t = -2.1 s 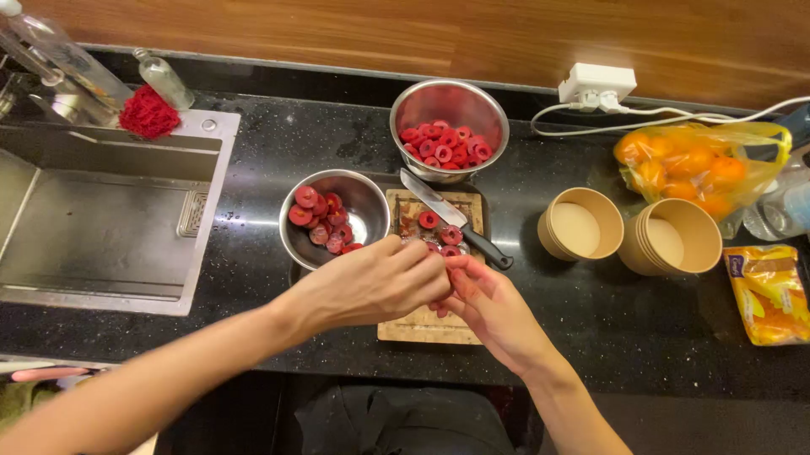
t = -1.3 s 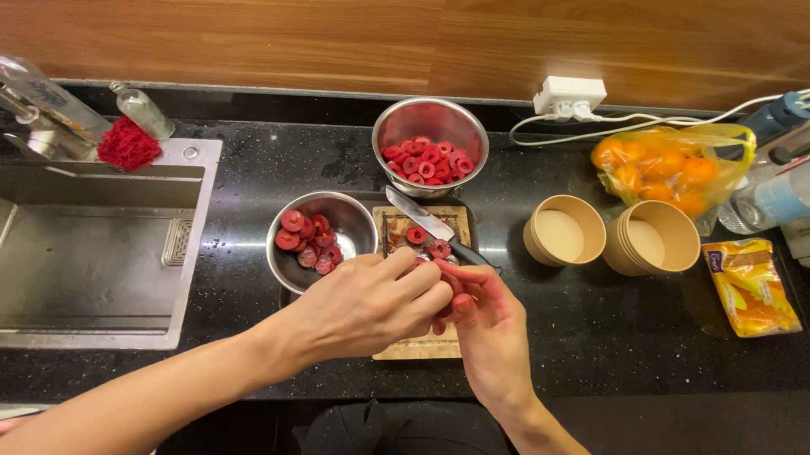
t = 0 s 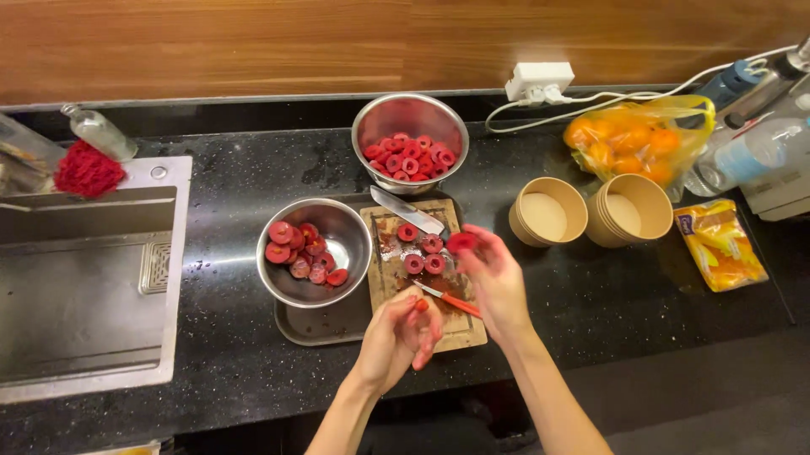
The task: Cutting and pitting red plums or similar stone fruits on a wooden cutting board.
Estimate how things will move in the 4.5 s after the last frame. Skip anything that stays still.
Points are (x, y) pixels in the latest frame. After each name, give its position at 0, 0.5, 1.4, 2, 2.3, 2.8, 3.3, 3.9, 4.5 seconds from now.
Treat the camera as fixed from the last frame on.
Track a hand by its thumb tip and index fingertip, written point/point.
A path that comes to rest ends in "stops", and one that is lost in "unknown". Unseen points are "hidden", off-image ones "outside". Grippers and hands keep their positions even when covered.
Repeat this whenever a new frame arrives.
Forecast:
small orange-handled paring knife: (449, 300) (449, 300) (449, 300) (449, 300) (452, 280) (459, 275) (446, 277) (435, 269) hidden
red plum slice: (462, 243) (414, 239) (416, 227) stops
red plum slice: hidden hidden hidden hidden hidden (324, 225) (408, 272) stops
small plum pit: (421, 305) (405, 314) hidden hidden hidden hidden hidden hidden hidden
left hand: (410, 295)/(418, 316) (398, 304)/(404, 315) (540, 379)/(535, 381) (492, 348)/(496, 352) (314, 232)/(305, 219) (337, 234)/(318, 215) (417, 284)/(402, 259) (412, 277)/(402, 255) (414, 277)/(401, 257)
right hand: (463, 254)/(466, 228) (407, 252)/(414, 226) outside (558, 318)/(553, 306) (463, 295)/(469, 279) (467, 296)/(471, 284) (454, 286)/(458, 279) (444, 278)/(439, 263) (439, 276)/(437, 270)

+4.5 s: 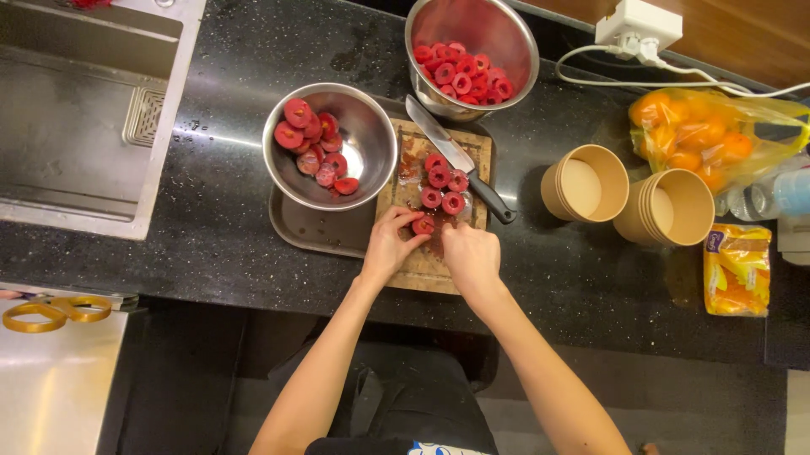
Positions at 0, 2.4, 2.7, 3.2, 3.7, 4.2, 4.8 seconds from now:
small orange-handled paring knife: hidden (445, 274) (480, 282) (451, 261) stops
red plum slice: (423, 225) (408, 248) (437, 250) (428, 242) stops
left hand: (427, 238)/(420, 213) (422, 265)/(415, 246) (443, 260)/(433, 237) (433, 252)/(424, 233) (436, 248)/(423, 232) (430, 256)/(433, 230) (432, 253)/(432, 230)
right hand: (453, 245)/(452, 238) (482, 392)/(485, 386) (495, 292)/(502, 288) (451, 268)/(458, 269) (455, 259)/(458, 261) stops

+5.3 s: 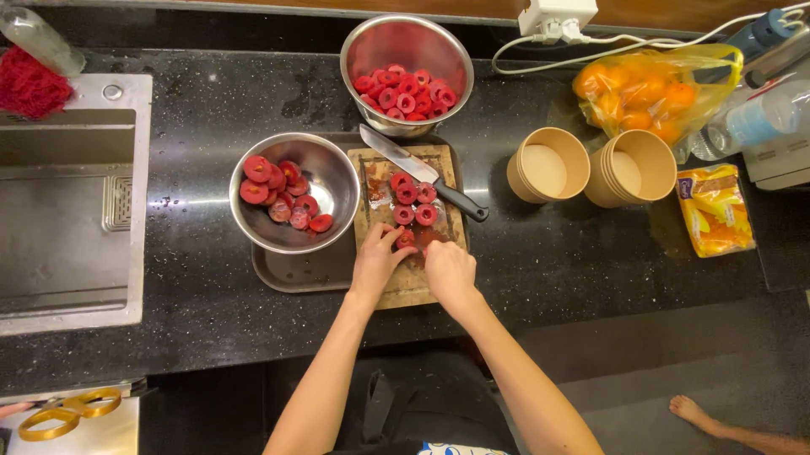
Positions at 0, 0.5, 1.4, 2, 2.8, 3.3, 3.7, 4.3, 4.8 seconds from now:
small orange-handled paring knife: (424, 252) (425, 251) (428, 253) (426, 253) (430, 252) (432, 254) (446, 251) (445, 259) (445, 259)
red plum slice: (405, 238) (403, 240) (409, 238) (406, 241) (409, 238) (409, 239) (398, 238) (433, 280) (564, 337)
left hand: (413, 250)/(401, 229) (408, 253)/(404, 230) (417, 248)/(399, 234) (411, 254)/(409, 234) (414, 249)/(402, 231) (416, 249)/(402, 232) (407, 248)/(393, 231) (429, 300)/(426, 277) (531, 351)/(562, 328)
right hand: (431, 255)/(433, 256) (427, 249)/(438, 256) (428, 251)/(437, 258) (430, 252)/(439, 259) (431, 250)/(438, 255) (431, 252)/(441, 257) (444, 251)/(449, 254) (456, 278)/(430, 271) (579, 349)/(553, 320)

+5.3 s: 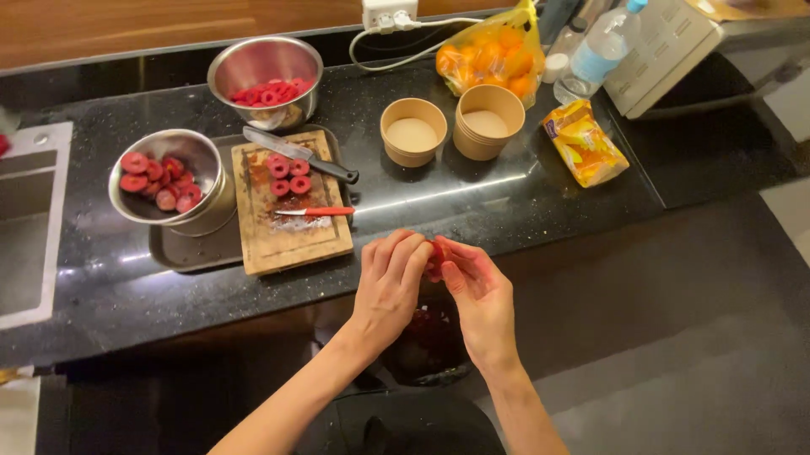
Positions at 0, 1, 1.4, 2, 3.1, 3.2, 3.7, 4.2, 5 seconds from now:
small orange-handled paring knife: (315, 211) (316, 203) (299, 197) (289, 201) (285, 204) (290, 199) (312, 203) stops
red plum slice: (437, 258) (267, 205) (271, 201) (271, 201) (268, 204) (267, 204) (262, 193) (359, 228) (472, 309)
left hand: (423, 271)/(428, 241) (276, 211)/(262, 195) (276, 212)/(265, 191) (275, 211)/(264, 192) (277, 210)/(260, 202) (276, 211)/(259, 203) (264, 206)/(257, 188) (352, 232)/(348, 217) (464, 311)/(465, 302)
right hand: (444, 263)/(438, 239) (325, 209)/(324, 197) (297, 199)/(303, 195) (298, 204)/(297, 197) (285, 200)/(297, 202) (288, 199)/(301, 202) (316, 195)/(310, 192) (362, 232)/(364, 217) (476, 320)/(485, 297)

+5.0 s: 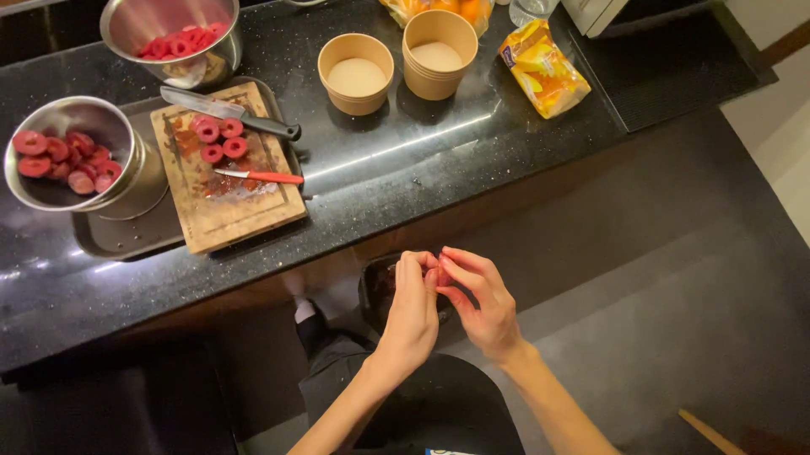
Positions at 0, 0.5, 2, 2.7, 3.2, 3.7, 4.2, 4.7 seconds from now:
red plum slice: (439, 272) (495, 264) (205, 134) stops
red plum slice: (30, 143) (30, 143) (37, 142) (231, 188) (235, 186) (235, 186) (234, 185) (243, 183)
left hand: (431, 274)/(431, 265) (430, 281)/(428, 285) (57, 150)/(14, 131) (241, 199)/(222, 177) (240, 194)/(227, 174) (241, 194)/(227, 176) (242, 193)/(225, 177) (255, 192)/(231, 186)
right hand: (444, 283)/(450, 257) (481, 286)/(496, 254) (258, 167)/(259, 152) (267, 183)/(272, 182) (256, 182)/(265, 175) (265, 188)/(269, 187) (260, 188)/(278, 193) (264, 188)/(280, 193)

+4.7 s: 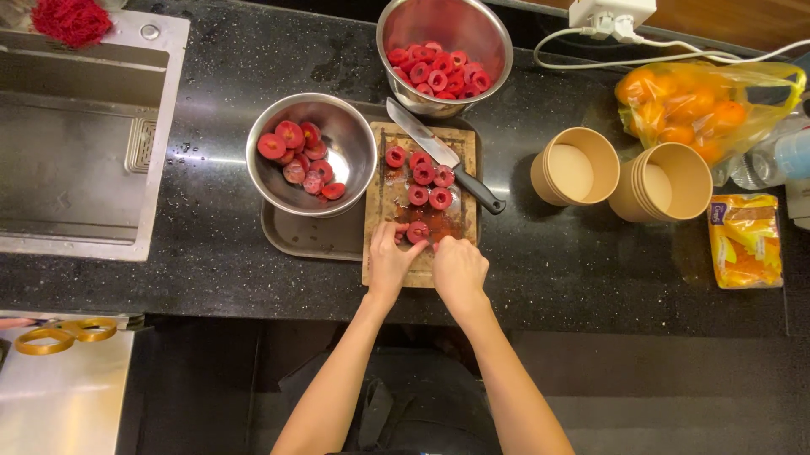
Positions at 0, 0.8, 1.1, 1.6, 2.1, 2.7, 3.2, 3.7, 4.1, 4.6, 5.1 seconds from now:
small orange-handled paring knife: (435, 246) (434, 251) (433, 249) (436, 251) (437, 249) (474, 248) (458, 251) stops
red plum slice: (418, 233) (415, 238) (420, 237) (419, 238) (420, 236) (410, 236) (471, 279) (610, 402) outside outside (623, 393)
left hand: (425, 246)/(405, 230) (425, 250)/(412, 227) (429, 251)/(413, 226) (427, 250)/(418, 226) (429, 249)/(415, 230) (424, 246)/(403, 223) (474, 303)/(467, 273) (591, 401)/(609, 399) outside (571, 395)/(567, 398) (551, 369)/(536, 369)
right hand: (437, 247)/(446, 256) (436, 247)/(446, 255) (440, 251)/(445, 257) (440, 247)/(450, 254) (441, 249)/(448, 256) (472, 254)/(476, 250) (496, 283)/(471, 264) (626, 416)/(608, 381) outside outside (606, 402)/(648, 367)

